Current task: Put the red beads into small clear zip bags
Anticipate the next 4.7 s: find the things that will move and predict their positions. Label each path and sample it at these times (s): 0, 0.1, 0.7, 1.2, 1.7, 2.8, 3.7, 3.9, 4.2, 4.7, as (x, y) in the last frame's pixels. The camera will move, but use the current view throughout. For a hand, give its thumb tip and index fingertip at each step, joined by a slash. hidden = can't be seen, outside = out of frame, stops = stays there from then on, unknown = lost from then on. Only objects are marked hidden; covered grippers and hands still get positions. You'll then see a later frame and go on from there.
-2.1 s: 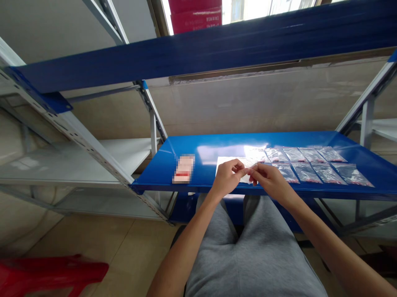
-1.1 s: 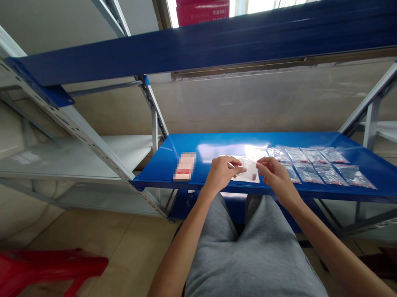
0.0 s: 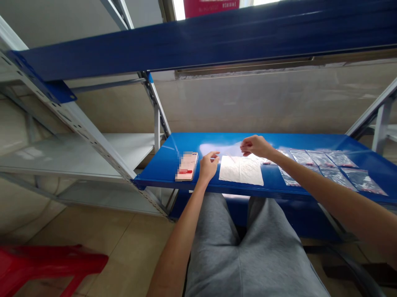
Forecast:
small clear zip bag: (231, 152) (229, 151) (227, 153) (229, 152) (231, 151) (236, 149) (240, 148) (240, 148) (242, 147) (246, 143)
left hand: (218, 158)/(220, 153) (220, 158)/(222, 153) (223, 159)/(224, 155) (223, 159)/(225, 158) (223, 159)/(224, 158) (231, 165)/(227, 161) (233, 171)/(230, 171) (233, 171)/(229, 172) (229, 159)/(227, 160) (224, 152)/(228, 151)
right hand: (240, 149)/(243, 151) (239, 146)/(241, 149) (235, 149)/(234, 153) (231, 151)/(230, 148) (236, 157)/(237, 154) (239, 156)/(238, 158) (239, 157)/(239, 158) (240, 157)/(239, 158) (241, 156)/(241, 157) (245, 153)/(244, 154)

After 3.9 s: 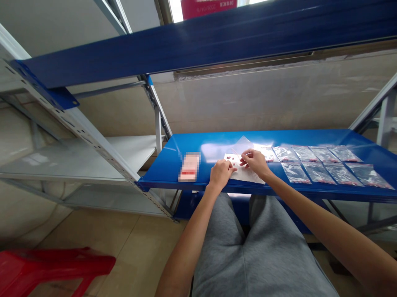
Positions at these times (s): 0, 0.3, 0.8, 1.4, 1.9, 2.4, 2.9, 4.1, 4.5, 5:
small clear zip bag: (243, 147) (244, 146) (249, 142) (245, 135) (244, 138) (246, 139) (244, 142) (231, 144) stops
left hand: (236, 170)/(232, 171) (231, 158)/(230, 160) (227, 152)/(230, 150) (230, 148)/(232, 146) (231, 148)/(234, 145) (227, 161)/(232, 158) (228, 162)/(231, 159) (228, 138)/(228, 134) (228, 147)/(228, 143) (225, 160)/(225, 156)
right hand: (242, 156)/(242, 157) (244, 155)/(243, 156) (247, 151)/(246, 152) (245, 144)/(244, 145) (244, 147)/(242, 145) (246, 147)/(245, 145) (244, 150)/(243, 149) (237, 145)/(237, 137) (233, 150)/(232, 149) (244, 159)/(241, 158)

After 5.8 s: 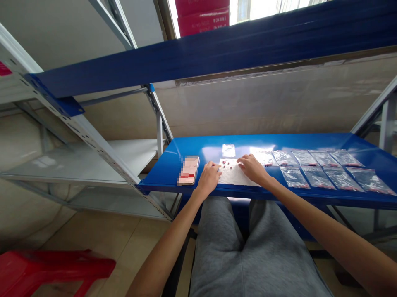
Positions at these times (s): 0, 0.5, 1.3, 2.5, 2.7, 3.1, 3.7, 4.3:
small clear zip bag: (265, 158) (268, 158) (275, 177) (262, 181) (260, 179) (264, 185) (261, 184) (254, 176)
left hand: (220, 172)/(222, 167) (250, 154)/(251, 152) (262, 171)/(266, 166) (255, 174)/(260, 174) (249, 173)/(256, 174) (263, 185)/(264, 188) (254, 181)/(266, 183) (249, 175)/(253, 171)
right hand: (241, 164)/(237, 163) (263, 152)/(261, 152) (268, 169)/(265, 170) (256, 173)/(261, 179) (258, 177)/(264, 181) (262, 183)/(270, 189) (262, 180)/(270, 186) (261, 175)/(259, 174)

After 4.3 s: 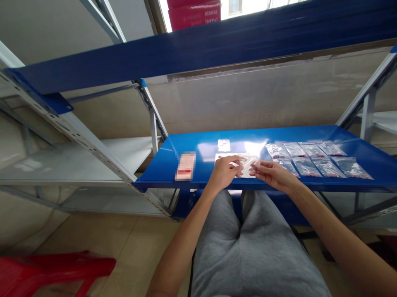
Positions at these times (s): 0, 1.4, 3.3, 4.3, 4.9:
small clear zip bag: (247, 167) (240, 145) (227, 150) stops
left hand: (243, 168)/(247, 164) (230, 153)/(234, 150) (225, 151)/(228, 149) stops
right hand: (254, 167)/(252, 166) (244, 144)/(246, 146) (223, 151)/(226, 149) (233, 146)/(235, 145) (233, 145)/(235, 147)

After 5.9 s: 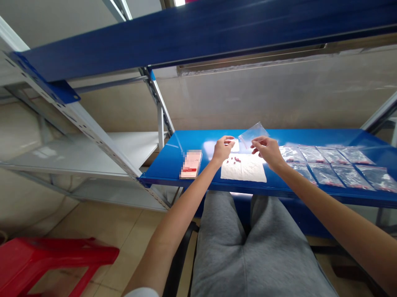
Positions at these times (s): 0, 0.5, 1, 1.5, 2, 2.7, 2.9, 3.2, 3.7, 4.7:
small clear zip bag: (253, 137) (246, 138) (241, 144) (235, 143) stops
small clear zip bag: (303, 173) (303, 173) (303, 173) (303, 173) (303, 173) (303, 173) (303, 173) (310, 174) (299, 179) (275, 174)
left hand: (234, 142)/(234, 139) (239, 148)/(238, 149) (231, 145)/(232, 145) (232, 139)/(227, 135) (228, 143)/(228, 139) (240, 148)/(244, 145) (276, 162)/(278, 160) (304, 178)/(296, 175) (285, 183)/(284, 184) (259, 160)/(262, 157)
right hand: (252, 142)/(251, 144) (247, 143)/(250, 143) (246, 144)/(244, 137) (240, 141)/(242, 139) (237, 146)/(235, 145) (281, 150)/(280, 150) (302, 165)/(302, 165) (310, 170)/(311, 172) (305, 170)/(309, 174) (270, 169)/(266, 165)

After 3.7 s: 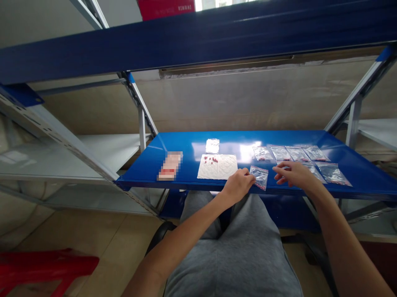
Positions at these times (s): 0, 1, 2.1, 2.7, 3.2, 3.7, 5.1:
small clear zip bag: (259, 177) (227, 173) (231, 175) stops
left hand: (255, 181)/(255, 182) (226, 161)/(230, 158) (236, 174)/(241, 173) (237, 172)/(238, 173) (233, 170)/(235, 174) (234, 170)/(238, 175) (233, 172)/(238, 171)
right hand: (271, 168)/(275, 172) (235, 169)/(234, 165) (236, 167)/(239, 178) (234, 171)/(234, 175) (234, 172)/(236, 179) (235, 171)/(239, 182) (240, 174)/(250, 185)

